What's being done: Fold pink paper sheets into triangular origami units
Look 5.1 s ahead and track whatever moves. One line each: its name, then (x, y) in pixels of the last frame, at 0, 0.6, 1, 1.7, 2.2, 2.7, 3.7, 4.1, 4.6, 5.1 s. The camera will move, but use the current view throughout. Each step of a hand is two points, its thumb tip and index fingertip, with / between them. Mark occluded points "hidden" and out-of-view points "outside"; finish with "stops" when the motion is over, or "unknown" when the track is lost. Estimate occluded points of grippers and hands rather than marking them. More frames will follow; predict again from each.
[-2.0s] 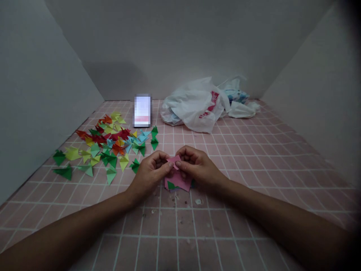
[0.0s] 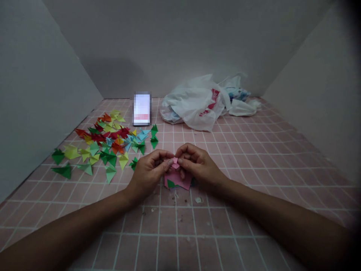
right hand: (175, 162)/(177, 159) (175, 164)/(178, 161) (176, 165)/(180, 162) (177, 165)/(178, 165) (176, 157)/(176, 161) (174, 162)/(177, 165) (178, 158)/(177, 167) (176, 160)/(180, 165) (175, 161)/(180, 165) (174, 163)/(178, 169)

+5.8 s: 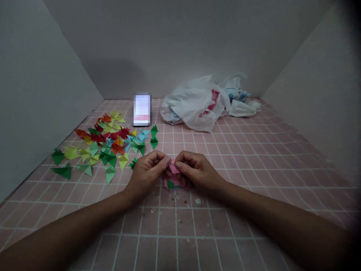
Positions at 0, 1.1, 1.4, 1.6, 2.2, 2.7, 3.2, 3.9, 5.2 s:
left hand: (173, 159)/(169, 165) (171, 159)/(170, 168) (173, 161)/(170, 170) (171, 159)/(171, 169) (172, 161)/(170, 163) (174, 165)/(172, 166) (174, 164)/(172, 166) (173, 161)/(169, 167) (179, 162)/(172, 169)

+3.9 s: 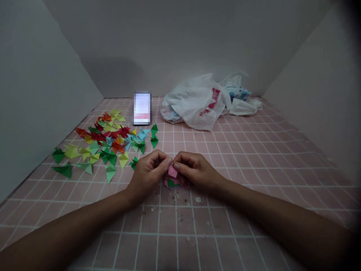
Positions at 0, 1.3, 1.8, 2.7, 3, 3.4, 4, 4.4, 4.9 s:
small folded pink paper: (173, 170) (175, 162) (176, 163) (176, 164) (175, 164) (177, 172) (177, 171) (177, 165) (175, 163)
left hand: (173, 159)/(169, 166) (179, 161)/(172, 168) (180, 164)/(171, 170) (178, 161)/(173, 169) (179, 163)/(173, 167) (181, 173)/(174, 175) (181, 167)/(174, 170) (180, 165)/(174, 173) (175, 160)/(172, 168)
right hand: (172, 165)/(177, 171) (175, 157)/(181, 164) (174, 159)/(180, 166) (175, 159)/(180, 166) (174, 161)/(180, 167) (173, 164)/(179, 169) (173, 160)/(180, 168) (177, 156)/(182, 168) (174, 162)/(179, 165)

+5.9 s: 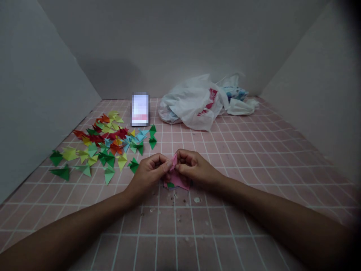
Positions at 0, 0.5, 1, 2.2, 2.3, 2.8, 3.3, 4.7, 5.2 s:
left hand: (174, 162)/(170, 169) (176, 171)/(171, 173) (177, 168)/(169, 170) (172, 160)/(168, 170) (170, 157)/(168, 169) (172, 160)/(168, 170) (171, 160)/(165, 156) (170, 159)/(166, 161) (169, 156)/(161, 153)
right hand: (175, 171)/(176, 167) (171, 165)/(176, 169) (174, 158)/(180, 168) (172, 165)/(176, 173) (172, 163)/(176, 171) (173, 160)/(177, 169) (176, 155)/(178, 163) (172, 161)/(177, 168) (173, 159)/(177, 168)

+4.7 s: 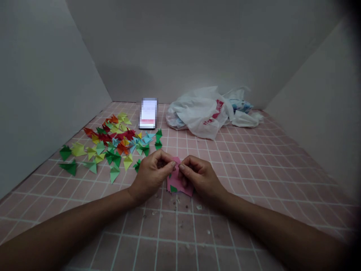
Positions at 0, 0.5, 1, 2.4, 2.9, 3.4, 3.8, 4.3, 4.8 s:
left hand: (176, 163)/(172, 164) (176, 160)/(168, 157) (179, 161)/(172, 169) (181, 164)/(178, 163) (182, 166)/(176, 165) (176, 160)/(174, 158) (179, 164)/(174, 155) (179, 162)/(173, 170) (181, 162)/(173, 165)
right hand: (178, 165)/(183, 173) (180, 163)/(183, 172) (179, 166)/(186, 178) (180, 164)/(181, 169) (181, 165)/(181, 170) (183, 165)/(180, 165) (179, 165)/(182, 172) (180, 167)/(184, 174) (182, 160)/(184, 166)

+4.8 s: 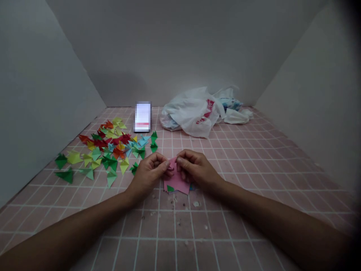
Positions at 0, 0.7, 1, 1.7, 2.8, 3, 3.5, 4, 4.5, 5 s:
small folded pink paper: (173, 163) (174, 168) (176, 171) (172, 162) (172, 165) (174, 168) (180, 177) (182, 179) stops
left hand: (175, 162)/(168, 165) (178, 167)/(173, 173) (181, 171)/(175, 177) (177, 164)/(173, 170) (174, 167)/(171, 174) (177, 171)/(174, 179) (183, 178)/(180, 187) (184, 181)/(182, 187) (178, 180)/(176, 175) (178, 181)/(179, 179)
right hand: (176, 159)/(179, 165) (174, 165)/(178, 170) (175, 165)/(180, 174) (174, 162)/(176, 163) (172, 168)/(175, 165) (175, 173)/(177, 169) (181, 182)/(182, 177) (184, 183)/(184, 180) stops

